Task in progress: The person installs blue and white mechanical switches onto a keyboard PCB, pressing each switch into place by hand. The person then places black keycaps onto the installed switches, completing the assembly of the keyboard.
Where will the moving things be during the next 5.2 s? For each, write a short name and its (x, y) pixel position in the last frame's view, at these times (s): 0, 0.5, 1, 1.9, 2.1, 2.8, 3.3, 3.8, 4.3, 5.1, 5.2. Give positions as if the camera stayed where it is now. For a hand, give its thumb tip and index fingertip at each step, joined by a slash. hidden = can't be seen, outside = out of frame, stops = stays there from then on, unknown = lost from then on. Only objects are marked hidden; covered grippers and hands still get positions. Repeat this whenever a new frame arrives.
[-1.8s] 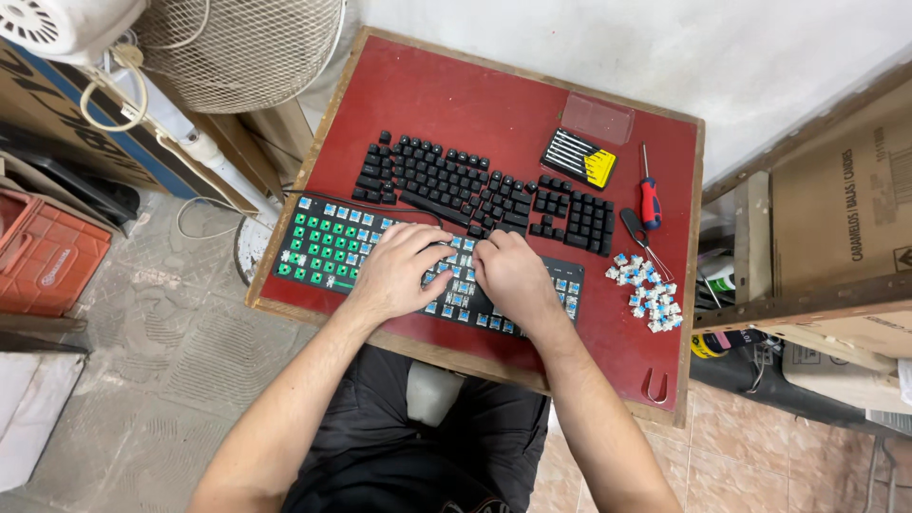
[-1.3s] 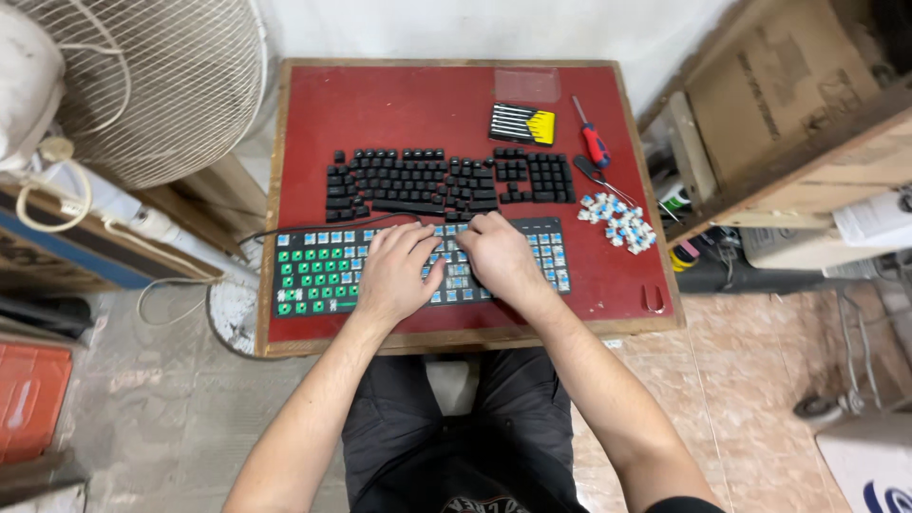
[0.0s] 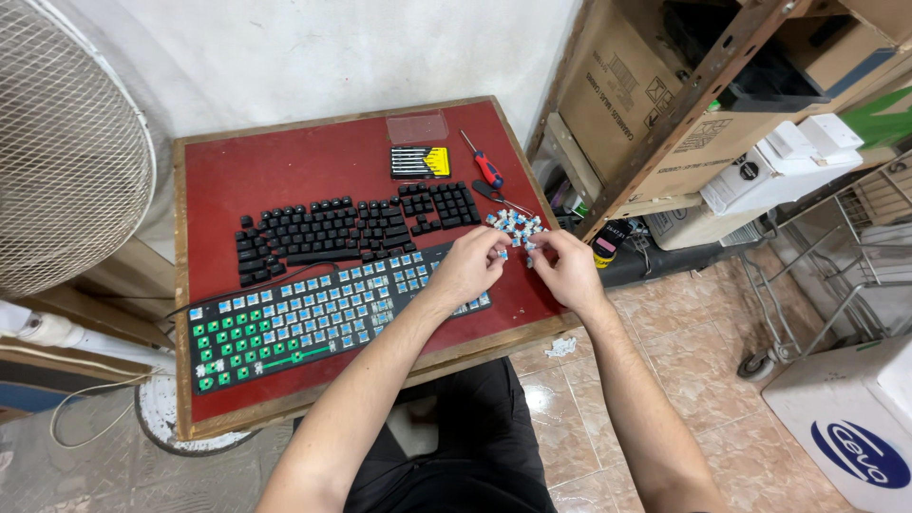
blue and white switch: (502, 252) (364, 287) (232, 326) hidden hidden hidden hidden hidden hidden hidden hidden
blue and white switch: (530, 247) (388, 276) (250, 318) hidden hidden hidden hidden hidden hidden hidden hidden
blue and white switch: hidden hidden hidden hidden hidden hidden hidden (413, 268) (247, 310) (229, 321) (230, 322)
blue and white switch: hidden hidden hidden hidden hidden hidden hidden (445, 263) (278, 304) (237, 322) (238, 322)
left hand: (501, 262)/(508, 245) (367, 292)/(372, 279) (229, 329)/(232, 321) (245, 331)/(241, 333) (239, 330)/(235, 333) (484, 266)/(481, 260) (526, 274)/(523, 265) (411, 273)/(415, 260) (247, 318)/(245, 301) (223, 323)/(226, 319) (222, 322)/(226, 318)
right hand: (531, 253)/(529, 242) (395, 283)/(388, 266) (254, 322)/(250, 317) (263, 326)/(267, 321) (252, 327)/(253, 323) (508, 260)/(506, 250) (535, 263)/(536, 252) (449, 271)/(446, 257) (292, 307)/(278, 299) (237, 319)/(235, 315) (236, 319)/(235, 315)

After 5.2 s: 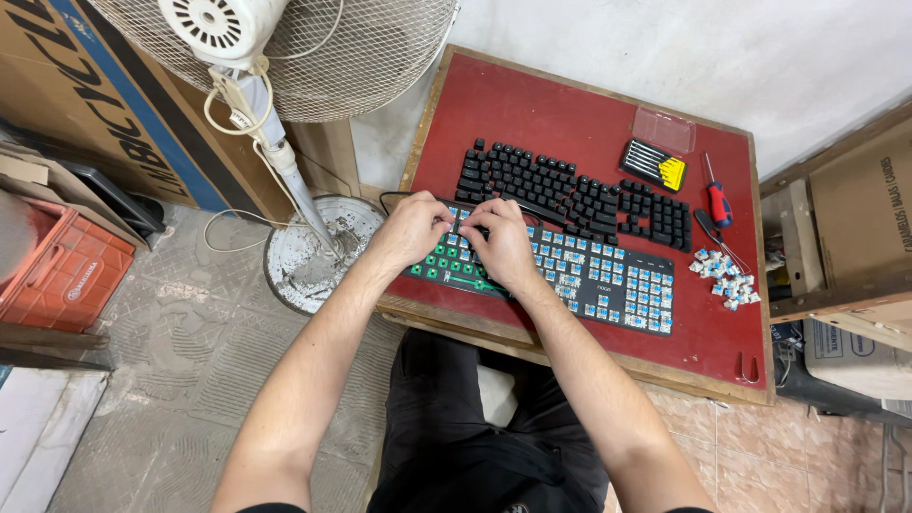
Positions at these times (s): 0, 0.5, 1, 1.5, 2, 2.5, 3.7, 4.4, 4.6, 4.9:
left hand: (445, 225)/(448, 223) (448, 228)/(449, 226) (451, 228)/(448, 226) (452, 226)/(446, 230) (452, 228)/(448, 231) (447, 226)/(448, 227) (455, 229)/(452, 228) stops
right hand: (462, 228)/(463, 225) (462, 230)/(463, 227) (462, 232)/(465, 229) (464, 230)/(466, 227) (467, 227)/(468, 229) (468, 232)/(471, 229) (478, 227)/(479, 224) (483, 234)/(481, 227) stops

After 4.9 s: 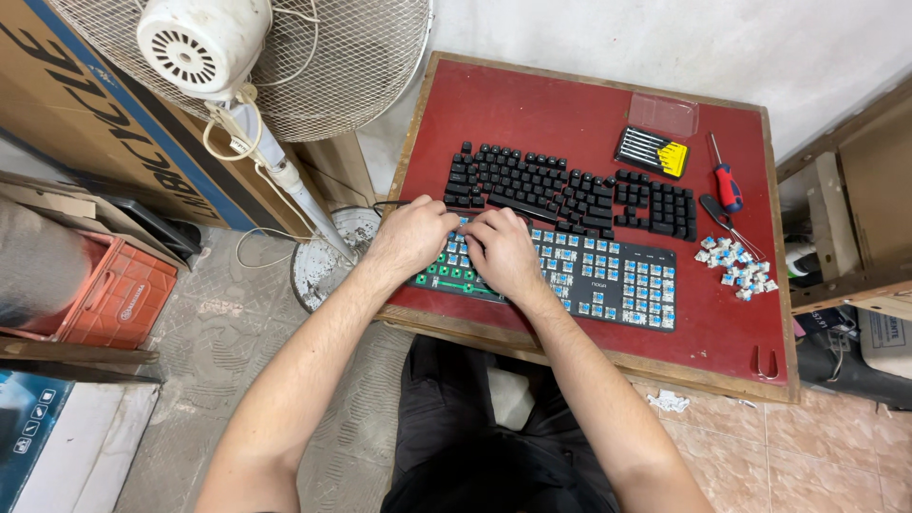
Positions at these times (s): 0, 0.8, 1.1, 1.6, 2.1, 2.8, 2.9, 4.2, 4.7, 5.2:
black mechanical keyboard: (536, 265) (536, 265) (531, 265) (548, 276) stops
blue and white switch: hidden hidden hidden hidden hidden hidden hidden (568, 235) (445, 240) (446, 243)
blue and white switch: hidden hidden hidden hidden hidden hidden hidden (604, 259) (464, 245) (468, 238)
left hand: (446, 234)/(446, 233) (448, 235)/(446, 235) (443, 237)/(443, 232) (464, 248)/(463, 239) (544, 300)/(538, 234) (616, 329)/(614, 257) (624, 325)/(609, 260) (563, 241)/(572, 227) (440, 238)/(447, 233) (445, 244)/(447, 243)
right hand: (469, 238)/(463, 235) (467, 242)/(463, 236) (472, 304)/(480, 237) (498, 314)/(511, 241) (524, 283)/(528, 235) (629, 289)/(647, 247) (680, 281)/(687, 259) (607, 263)/(604, 248) (471, 246)/(462, 241) (470, 240)/(464, 232)

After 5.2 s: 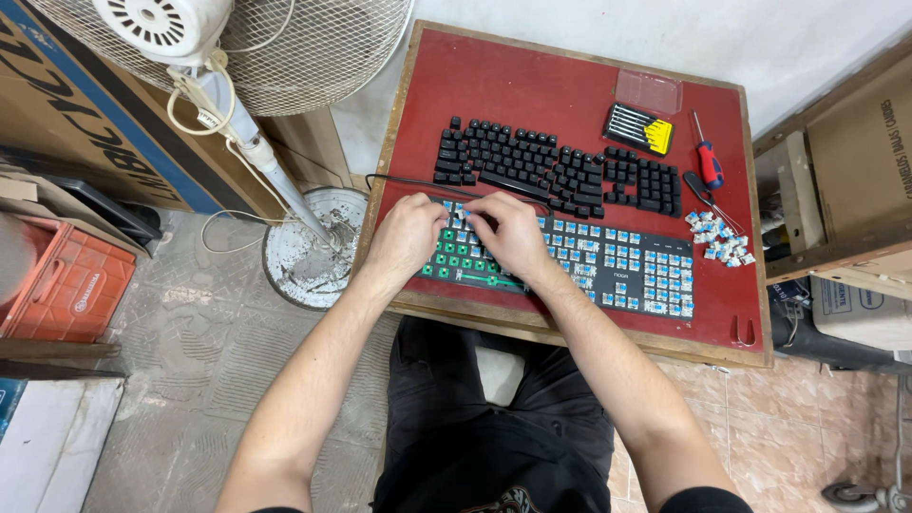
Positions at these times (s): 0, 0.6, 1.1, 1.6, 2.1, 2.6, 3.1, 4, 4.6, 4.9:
blue and white switch: hidden hidden hidden hidden hidden hidden (714, 219) (553, 248) (495, 275) hidden
blue and white switch: hidden hidden hidden hidden hidden hidden (702, 248) hidden hidden (657, 242)
left hand: (442, 222)/(443, 220) (446, 214)/(452, 202) (431, 219)/(434, 217) (431, 221)/(431, 217) (431, 222)/(429, 221) (613, 247)/(617, 235) (703, 249)/(706, 234) (545, 250)/(554, 241) (493, 281)/(492, 277) (492, 281)/(492, 279)
right hand: (470, 217)/(463, 209) (476, 215)/(473, 207) (475, 219)/(472, 212) (475, 219)/(472, 212) (476, 216)/(471, 211) (650, 239)/(651, 228) (713, 262)/(717, 250) (705, 262)/(706, 249) (707, 256)/(706, 245) (669, 249)/(666, 236)

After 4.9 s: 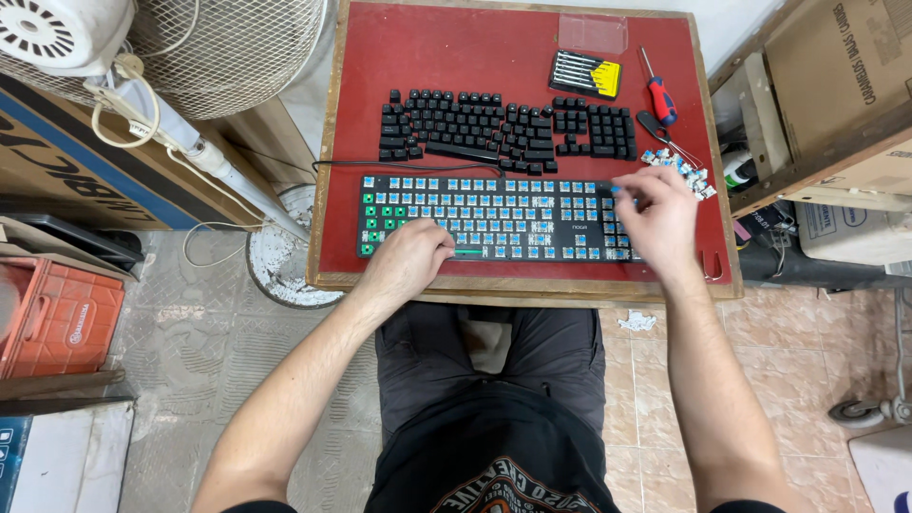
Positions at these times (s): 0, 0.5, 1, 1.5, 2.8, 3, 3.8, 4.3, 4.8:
blue and white switch: (616, 190) (461, 232) (453, 248) (453, 251) hidden hidden (441, 253) hidden hidden
blue and white switch: hidden hidden hidden hidden hidden hidden (675, 157) (554, 186) (407, 224)
blue and white switch: hidden hidden hidden hidden hidden hidden (702, 204) (582, 200) (419, 228)
left hand: (449, 253)/(449, 250) (440, 240)/(439, 229) (435, 240)/(439, 236) (436, 241)/(439, 239) (445, 229)/(445, 227) (542, 213)/(541, 209) (667, 189)/(667, 179) (548, 196)/(561, 177) (402, 228)/(409, 218)
right hand: (622, 193)/(616, 180) (465, 237)/(458, 228) (454, 242)/(447, 239) (457, 241)/(451, 240) (462, 241)/(454, 237) (567, 225)/(569, 230) (696, 212)/(707, 204) (586, 209)/(586, 190) (425, 232)/(416, 226)

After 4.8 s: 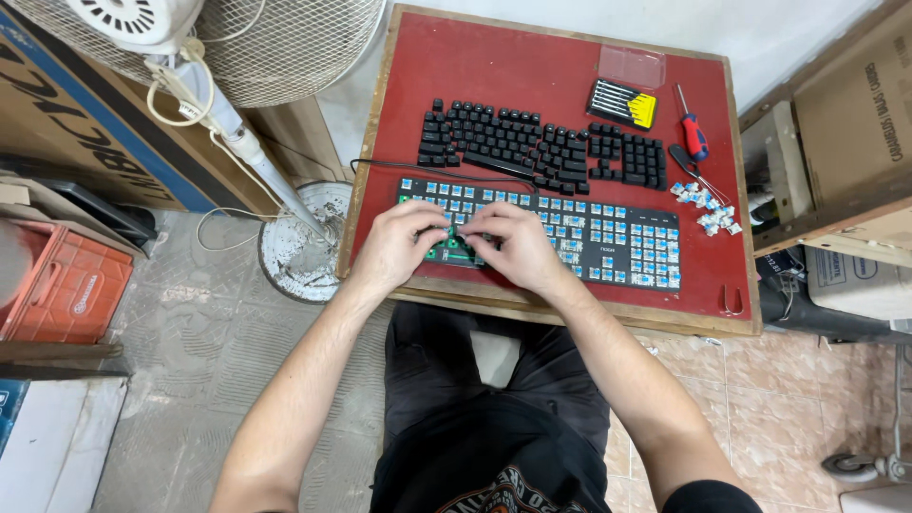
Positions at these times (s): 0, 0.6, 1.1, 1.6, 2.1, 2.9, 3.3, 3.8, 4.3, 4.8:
left hand: (444, 231)/(451, 222) (457, 243)/(453, 244) (454, 246)/(448, 251) (448, 243)/(450, 245) (451, 247)/(452, 243) (449, 249)/(449, 240) (450, 251)/(453, 247) (451, 248)/(454, 246) (448, 247)/(456, 250) (455, 250)/(452, 246)
right hand: (467, 237)/(460, 230) (473, 250)/(468, 247) (475, 251)/(466, 246) (473, 253)/(465, 250) (471, 251)/(462, 248) (471, 247)/(463, 235) (472, 249)/(466, 235) (473, 248)/(470, 240) (475, 251)/(471, 243) (501, 252)/(490, 238)

